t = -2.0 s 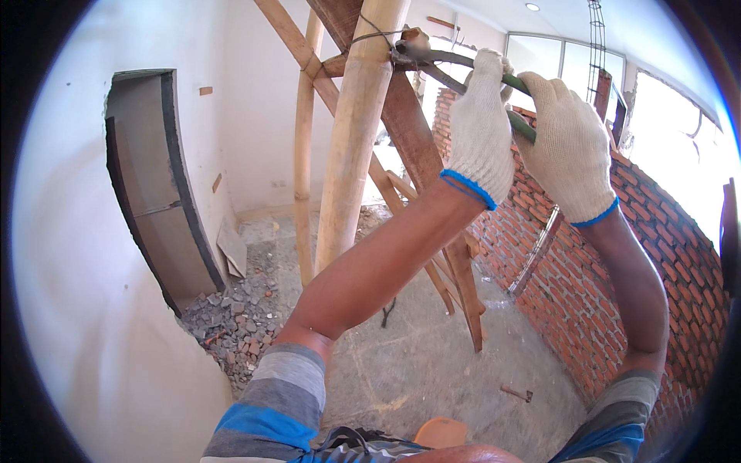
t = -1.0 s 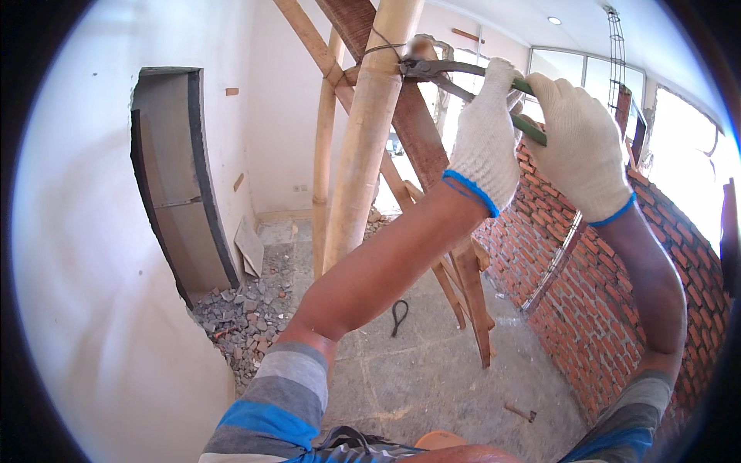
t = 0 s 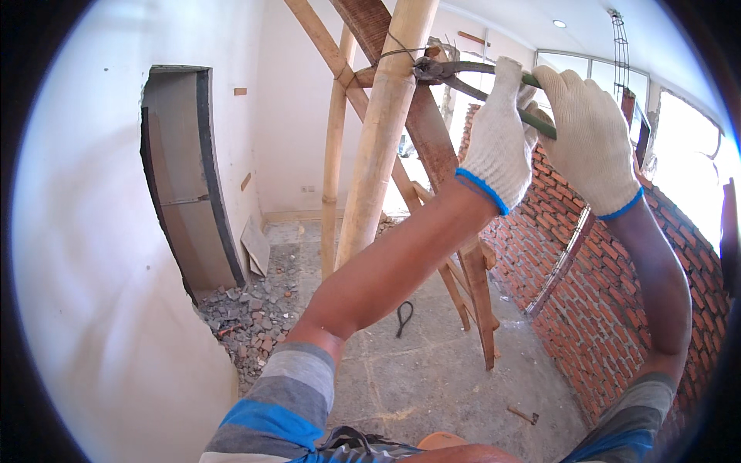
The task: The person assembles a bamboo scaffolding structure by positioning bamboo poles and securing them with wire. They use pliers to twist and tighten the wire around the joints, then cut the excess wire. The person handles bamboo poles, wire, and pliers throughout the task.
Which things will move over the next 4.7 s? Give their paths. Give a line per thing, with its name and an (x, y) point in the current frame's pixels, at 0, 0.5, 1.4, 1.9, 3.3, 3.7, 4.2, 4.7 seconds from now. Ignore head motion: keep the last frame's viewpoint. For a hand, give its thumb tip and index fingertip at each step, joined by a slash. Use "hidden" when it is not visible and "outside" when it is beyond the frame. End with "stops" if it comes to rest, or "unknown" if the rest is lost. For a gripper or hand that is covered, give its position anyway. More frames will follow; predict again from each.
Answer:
green-handled pliers: (477, 82) (474, 94) (476, 95) (473, 92) (436, 232) (426, 232) (405, 324) (407, 451)
piece of tie wire: (403, 50) (399, 50) (402, 51) (402, 51) hidden (428, 56) (437, 62) (435, 58)
left hand: (497, 60)/(532, 78) (500, 71)/(522, 85) (501, 79)/(520, 85) (502, 81)/(518, 87) (400, 248)/(409, 248) (392, 127)/(399, 128) (372, 101)/(380, 109) (381, 139)/(398, 144)
right hand: (545, 120)/(537, 73) (534, 128)/(530, 120) (524, 141)/(538, 74) (534, 127)/(534, 94) (434, 268)/(426, 258) (410, 253)/(409, 240) (411, 342)/(413, 329) (393, 458)/(393, 459)

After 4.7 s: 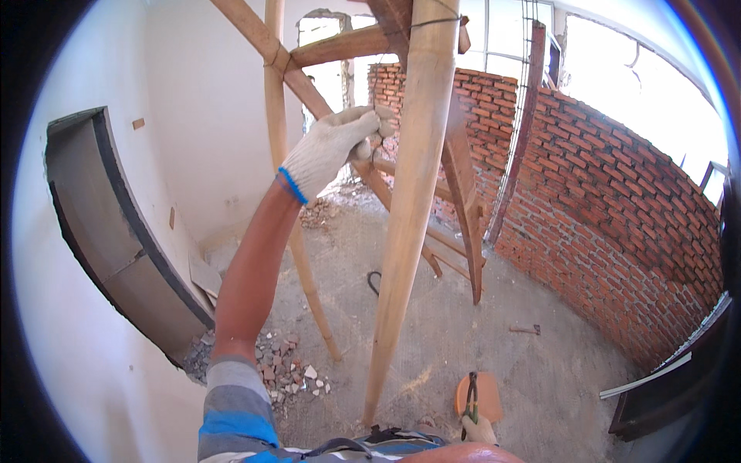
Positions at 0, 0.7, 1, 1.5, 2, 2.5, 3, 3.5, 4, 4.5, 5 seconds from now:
green-handled pliers: (471, 404) (461, 370) (484, 342) (539, 219) (492, 9) outside outside outside outside outside outside
piece of tie wire: (423, 23) (416, 26) (413, 27) (381, 28) (371, 24) (386, 26) (418, 25) (430, 20) (435, 29) (431, 10) (439, 31)
left hand: (376, 118)/(384, 120) (363, 124)/(368, 119) (350, 115)/(355, 112) (323, 81)/(325, 78) (317, 97)/(319, 91) (330, 95)/(330, 90) (339, 82)/(346, 78) (351, 49)/(355, 42) (383, 26)/(382, 32) (392, 34)/(391, 48) (388, 9)/(394, 13)
right hand: (464, 416)/(463, 417) (450, 394)/(446, 385) (469, 364)/(468, 355) (517, 243)/(512, 236) (493, 45)/(493, 39) (442, 11)/(455, 5) outside outside outside outside outside

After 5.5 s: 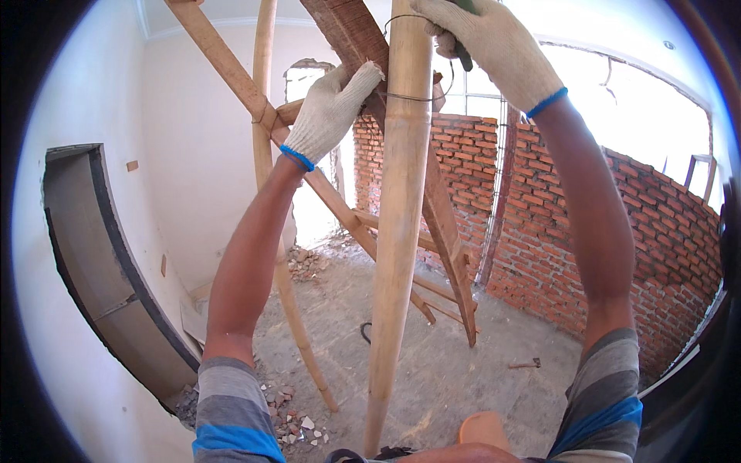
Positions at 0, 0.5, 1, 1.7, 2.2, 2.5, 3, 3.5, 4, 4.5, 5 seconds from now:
green-handled pliers: (461, 12) (471, 40) (461, 27) (449, 4) (470, 13) (465, 20) (443, 40) (432, 56) (421, 53) (412, 18) outside
piece of tie wire: (415, 98) (413, 98) (418, 104) (404, 114) (405, 109) (392, 103) (375, 97) (349, 93) (361, 91) (353, 94) (381, 90)
left hand: (376, 68)/(376, 86) (375, 74)/(368, 92) (400, 89)/(373, 85) (372, 95)/(360, 87) (335, 104)/(339, 103) (326, 103)/(327, 103) (337, 146)/(325, 143) (328, 212)/(333, 194) (353, 165)/(360, 166) (312, 124)/(305, 122) (345, 78)/(340, 59)
right hand: (434, 4)/(435, 24) (445, 65)/(446, 64) (433, 41)/(443, 41) outside/(430, 25) (443, 7)/(431, 34) (436, 29)/(441, 59) (431, 51)/(419, 72) (432, 57)/(409, 75) (423, 58)/(397, 70) (415, 40)/(411, 41) (405, 0)/(405, 0)

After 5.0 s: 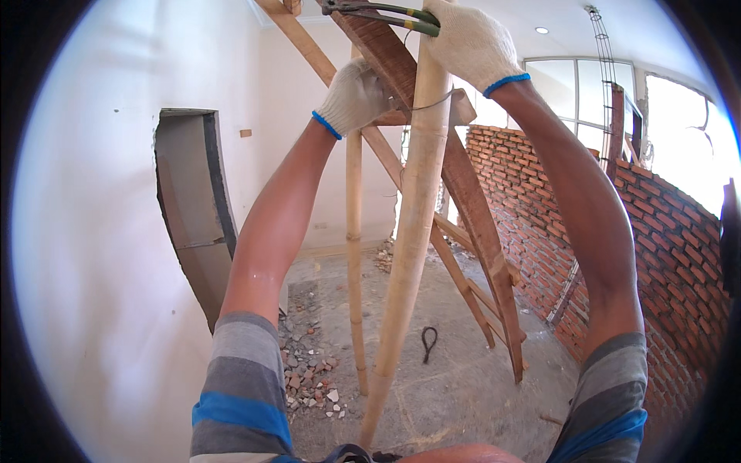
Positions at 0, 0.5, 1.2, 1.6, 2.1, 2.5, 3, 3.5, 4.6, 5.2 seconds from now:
green-handled pliers: (382, 14) (446, 100) (528, 309) (525, 322) (487, 424) (535, 378) (522, 332) outside outside outside
long bamboo pole: (417, 208) (417, 208) (417, 208) (417, 208) (417, 208) (505, 320) (501, 412) stops
piece of tie wire: (431, 104) (451, 98) (469, 296) (461, 392) (414, 462) hidden hidden hidden outside outside
left hand: (405, 92)/(403, 76) (422, 77)/(418, 60) (409, 301)/(419, 289) (441, 457)/(452, 453) (375, 434)/(388, 438) (514, 370)/(509, 363) (484, 330)/(485, 310) (422, 450)/outside outside outside
right hand: (436, 26)/(440, 24) (435, 26)/(441, 23) (478, 312)/(489, 282) (485, 342)/(489, 322) (465, 438)/(465, 434) (514, 392)/(513, 387) (508, 347)/(508, 337) outside outside outside

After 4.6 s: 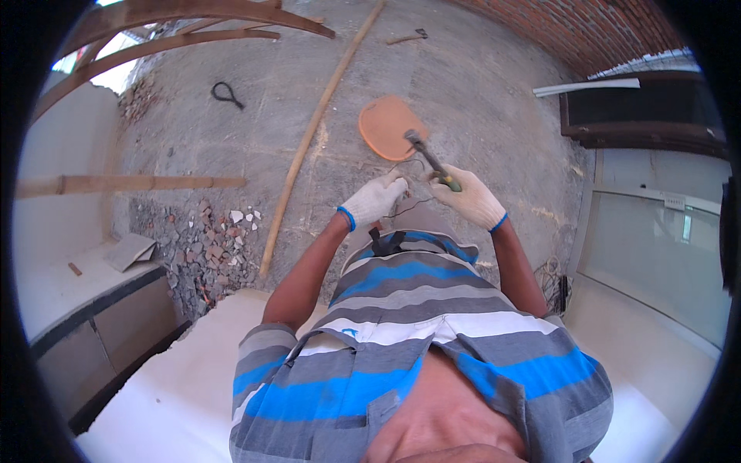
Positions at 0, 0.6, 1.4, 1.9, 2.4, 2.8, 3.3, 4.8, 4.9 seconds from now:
green-handled pliers: (433, 161) (481, 133) (517, 82) (550, 87) (523, 49) (466, 25) outside hidden hidden
piece of tie wire: (411, 191) (441, 123) (502, 98) (530, 98) (504, 61) hidden hidden hidden hidden
left hand: (402, 183)/(403, 184) (459, 160)/(440, 134) (506, 105)/(501, 116) (532, 95)/(521, 112) (501, 58)/(495, 65) (461, 27)/(465, 29) outside (248, 17)/(242, 27) (240, 24)/(234, 34)
right hand: (435, 185)/(430, 178) (467, 132)/(457, 127) (516, 93)/(500, 88) (545, 90)/(532, 90) (515, 54)/(513, 58) (476, 29)/(474, 20) outside outside outside

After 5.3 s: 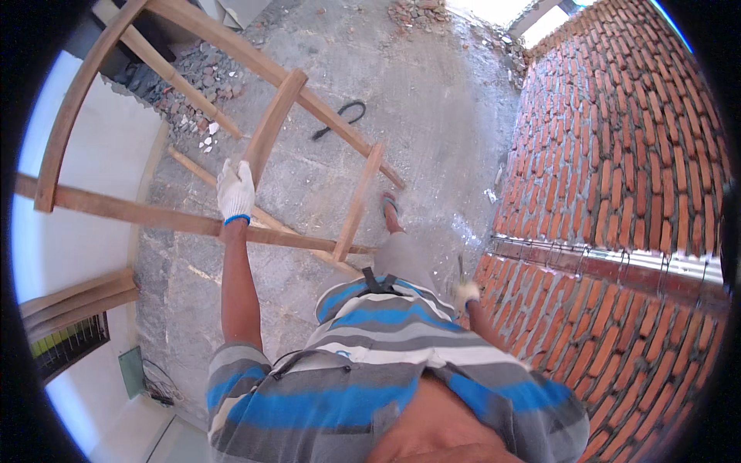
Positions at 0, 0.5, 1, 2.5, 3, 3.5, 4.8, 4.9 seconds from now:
green-handled pliers: (462, 275) hidden hidden (231, 147) hidden hidden (239, 148) (240, 147)
looped bundle of black wire: (342, 118) (342, 118) (342, 118) (342, 118) (342, 118) (339, 125) (343, 79) (344, 65)
left hand: (242, 163)/(227, 161) (229, 194)/(228, 204) (235, 188)/(220, 187) (237, 141)/(229, 157) (246, 179)/(242, 188) (246, 188)/(234, 199) (244, 143)/(234, 152) (243, 143)/(233, 154)
right hand: (451, 283)/(457, 287) (500, 49)/(499, 59) (482, 205)/(483, 203) (428, 112)/(424, 114) (380, 106)/(383, 108) (353, 111)/(355, 111) (357, 77)/(358, 85) (357, 64)/(355, 71)

